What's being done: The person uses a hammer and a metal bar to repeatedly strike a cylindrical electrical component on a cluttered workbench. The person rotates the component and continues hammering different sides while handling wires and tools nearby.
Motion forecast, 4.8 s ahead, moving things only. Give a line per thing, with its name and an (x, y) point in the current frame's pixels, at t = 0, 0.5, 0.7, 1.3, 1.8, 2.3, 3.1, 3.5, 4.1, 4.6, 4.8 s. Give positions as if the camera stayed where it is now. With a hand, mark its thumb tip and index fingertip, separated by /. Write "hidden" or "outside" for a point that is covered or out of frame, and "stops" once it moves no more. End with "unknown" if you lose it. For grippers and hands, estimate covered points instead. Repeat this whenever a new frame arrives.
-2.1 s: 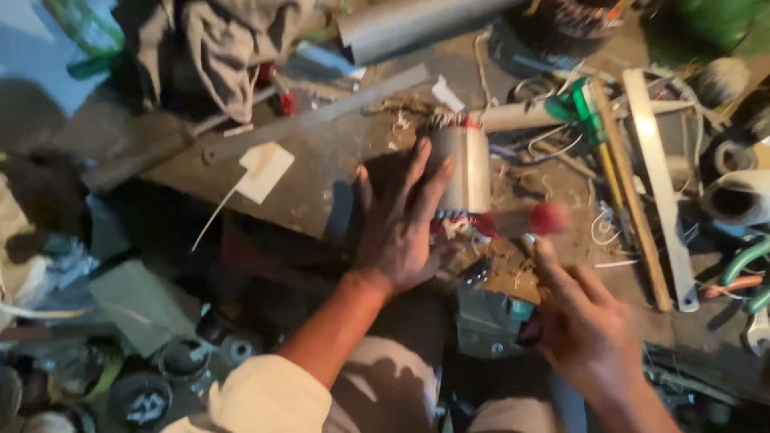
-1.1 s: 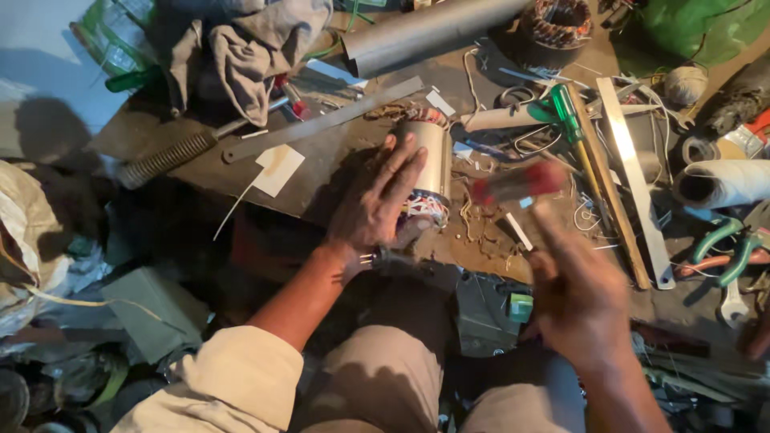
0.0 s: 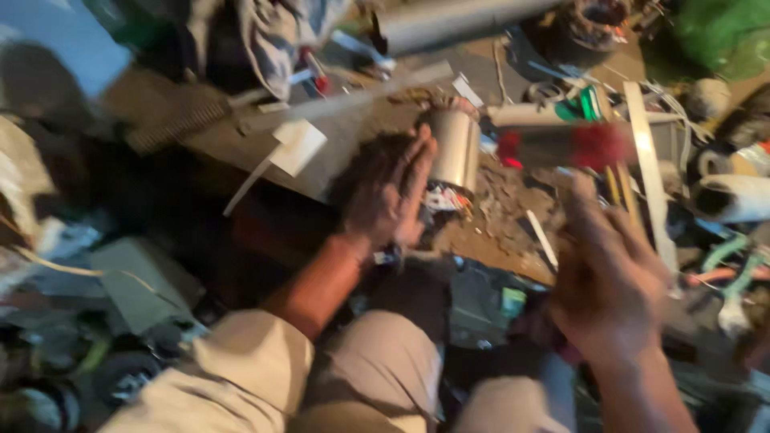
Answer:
cylindrical metal motor stator: (450, 154) (445, 155) (449, 153) (451, 153) (460, 152) (464, 145) (463, 170) (459, 166) (459, 159) (487, 186) (491, 197)
red-tipped hammer: (574, 198) (732, 209) (533, 205) (498, 218) (644, 217) (518, 233) (622, 253) stops
left hand: (436, 217)/(434, 147) (435, 203)/(435, 130) (433, 202)/(429, 134) (439, 194)/(437, 128) (433, 194)/(437, 128) (425, 189)/(437, 130) (457, 230)/(461, 201) (439, 219)/(460, 201) (450, 214)/(470, 197) (462, 245)/(502, 194) (460, 253)/(504, 197)
right hand: (552, 271)/(540, 215) (545, 269)/(535, 218) (536, 259)/(528, 215) (547, 271)/(527, 240) (589, 271)/(601, 211) (521, 293)/(512, 240) (480, 251)/(489, 223) (466, 232)/(475, 213) (480, 224)/(476, 214) (480, 289)/(538, 211) (478, 297)/(550, 219)

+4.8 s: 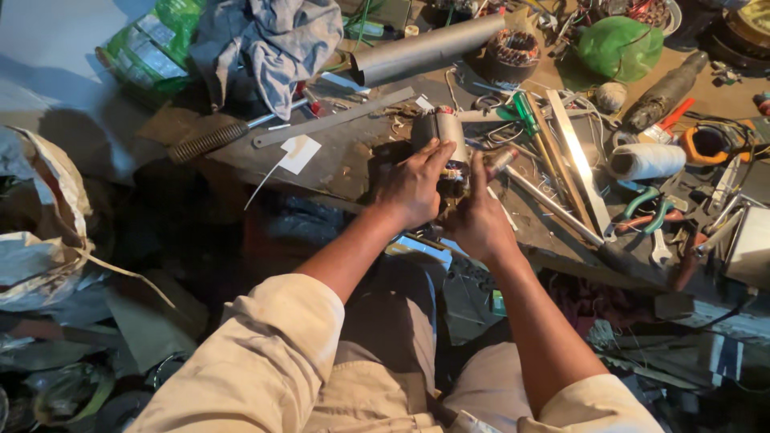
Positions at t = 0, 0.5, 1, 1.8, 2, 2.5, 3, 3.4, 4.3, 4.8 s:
cylindrical metal motor stator: (440, 142) (447, 150) (451, 143) (472, 140) (470, 141) (478, 135) (481, 126) (491, 125) (493, 133) (490, 135)
shiny flat metal bar: (580, 164) (580, 164) (577, 162) (512, 235) (499, 233) (525, 230) (520, 218) (490, 225) (502, 220) (508, 217)
left hand: (428, 186)/(449, 141) (431, 186)/(436, 135) (435, 197)/(434, 142) (474, 183)/(480, 141) (477, 188)/(484, 142) (478, 179)/(485, 129) (490, 159)/(477, 111) (502, 154)/(496, 117) (486, 173)/(488, 128) (483, 180)/(487, 128)
right hand: (446, 221)/(481, 153) (483, 213)/(495, 169) (584, 178)/(591, 177) (508, 241)/(517, 212) (502, 244)/(511, 211) (511, 232)/(516, 204) (509, 231)/(515, 202) (498, 230)/(502, 208) (495, 228)/(502, 201) (491, 227)/(500, 199)

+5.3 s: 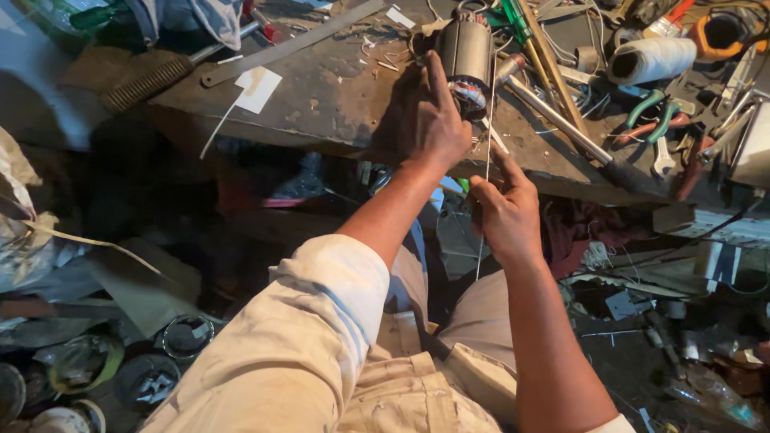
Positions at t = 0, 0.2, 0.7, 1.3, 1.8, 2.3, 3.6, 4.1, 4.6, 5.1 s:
cylindrical metal motor stator: (464, 58) (466, 59) (472, 62) (471, 63) (464, 64) (466, 65) (472, 68) (471, 67) (454, 65) (473, 72)
shiny flat metal bar: (487, 165) (490, 162) (497, 166) (493, 172) (489, 166) (484, 161) (489, 160) (489, 162) (546, 97) (511, 155)
left hand: (458, 118)/(429, 54) (452, 107)/(436, 55) (462, 92)/(461, 54) (451, 117)/(456, 68) (438, 118)/(460, 57) (475, 94)/(481, 51) (453, 113)/(476, 61) (457, 116)/(472, 64) (434, 123)/(446, 61) (445, 129)/(439, 52)
right hand: (474, 179)/(487, 142) (476, 180)/(489, 141) (480, 180)/(491, 142) (478, 179)/(491, 143) (477, 177)/(488, 144) (477, 176)/(483, 142) (472, 177)/(494, 141) (477, 178)/(494, 141) (539, 140)/(553, 92) (507, 183)/(522, 140)

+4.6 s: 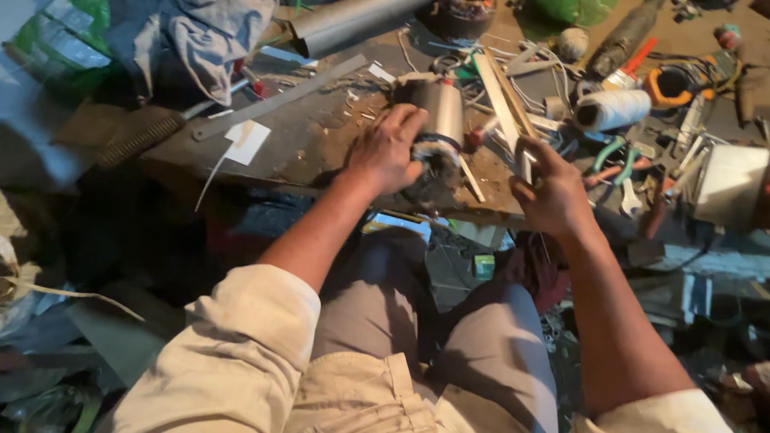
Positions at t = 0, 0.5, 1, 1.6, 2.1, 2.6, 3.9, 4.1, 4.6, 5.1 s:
cylindrical metal motor stator: (434, 118) (453, 122) (445, 118) (423, 110) (418, 113) (421, 110) (424, 94) (424, 108) (430, 111) (437, 114)
red-tipped hammer: (511, 154) (511, 154) (511, 154) (524, 141) (506, 96) (502, 68) (552, 78) (475, 166) (523, 54) (573, 104)
shiny flat metal bar: (516, 147) (491, 200) (489, 135) (496, 106) stops
left hand: (419, 167)/(427, 115) (430, 171)/(421, 104) (419, 154)/(435, 101) (405, 147)/(391, 96) (397, 143)/(389, 99) (398, 139)/(394, 98) (402, 132)/(399, 92) (402, 129)/(397, 88) (418, 139)/(409, 98) (423, 145)/(416, 101)
right hand: (513, 182)/(523, 141) (487, 222)/(497, 183) (489, 163)/(495, 137) (515, 145)/(528, 138) (513, 140)/(503, 115) (502, 118)/(484, 92) (519, 147)/(514, 136) (509, 164)/(504, 159) (514, 100)/(513, 71) (541, 133)/(554, 92)

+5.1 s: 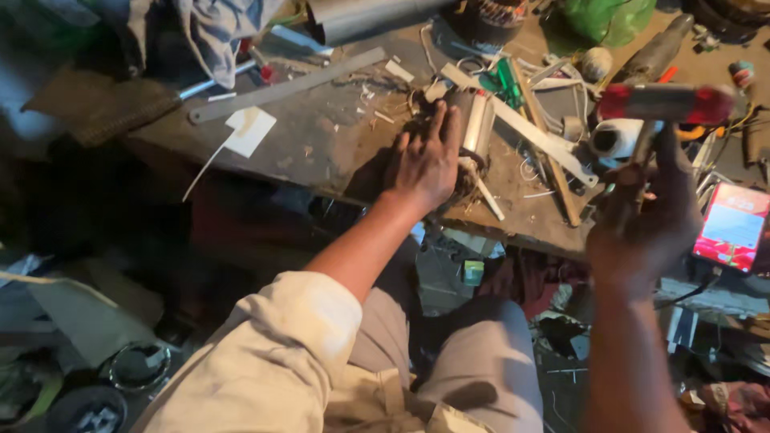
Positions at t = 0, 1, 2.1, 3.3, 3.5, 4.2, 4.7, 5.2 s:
cylindrical metal motor stator: (468, 126) (465, 121) (464, 129) (479, 136) (476, 134) (476, 133) (469, 140) (496, 147)
red-tipped hammer: (644, 153) (516, 183) (566, 199) (549, 203) (571, 215) stops
shiny flat metal bar: (521, 125) (521, 125) (521, 125) (521, 125) (529, 129) (507, 244) (488, 244) (495, 254)
left hand: (447, 157)/(447, 109) (448, 164)/(433, 113) (439, 177)/(425, 118) (443, 196)/(443, 139) (441, 202)/(436, 152) (442, 182)/(469, 130) (437, 184)/(438, 125) (485, 166)/(488, 136)
right hand: (598, 177)/(622, 135) (540, 202)/(538, 162) (558, 222)/(576, 183) (546, 203)/(547, 170) (558, 161)/(570, 149) (524, 287)/(508, 261) (495, 294)/(482, 284) (499, 297)/(485, 282)

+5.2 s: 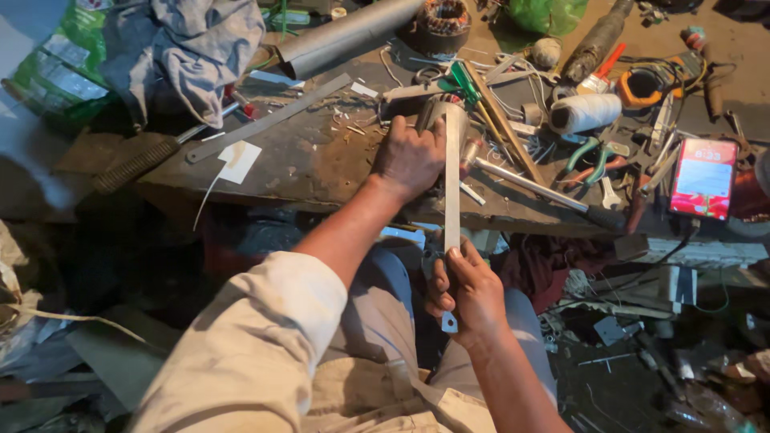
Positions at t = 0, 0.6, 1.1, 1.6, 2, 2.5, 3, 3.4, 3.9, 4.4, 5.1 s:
cylindrical metal motor stator: (440, 127) (451, 139) (442, 134) (452, 137) (444, 136) (439, 139) (450, 142) (451, 121) (443, 131) (433, 142) (433, 142)
shiny flat metal bar: (452, 216) (442, 222) (441, 222) (428, 227) (486, 207) (522, 106) stops
left hand: (436, 146)/(433, 120) (418, 150)/(413, 143) (409, 176)/(416, 126) (416, 150)/(415, 126) (424, 162)/(422, 118) (423, 152)/(427, 118) (434, 187)/(459, 126) (442, 161)/(450, 119) (426, 155)/(421, 107) (444, 308)/(452, 292) (425, 217)/(409, 210)
right hand: (455, 248)/(443, 239) (446, 255)/(432, 242) (438, 255)/(429, 249) (424, 260)/(416, 247) (474, 240)/(475, 227) (523, 172)/(539, 141) (465, 226)/(480, 199) (448, 165)/(466, 145) (472, 199)/(487, 166) (420, 332)/(425, 291) (443, 289)/(449, 274)

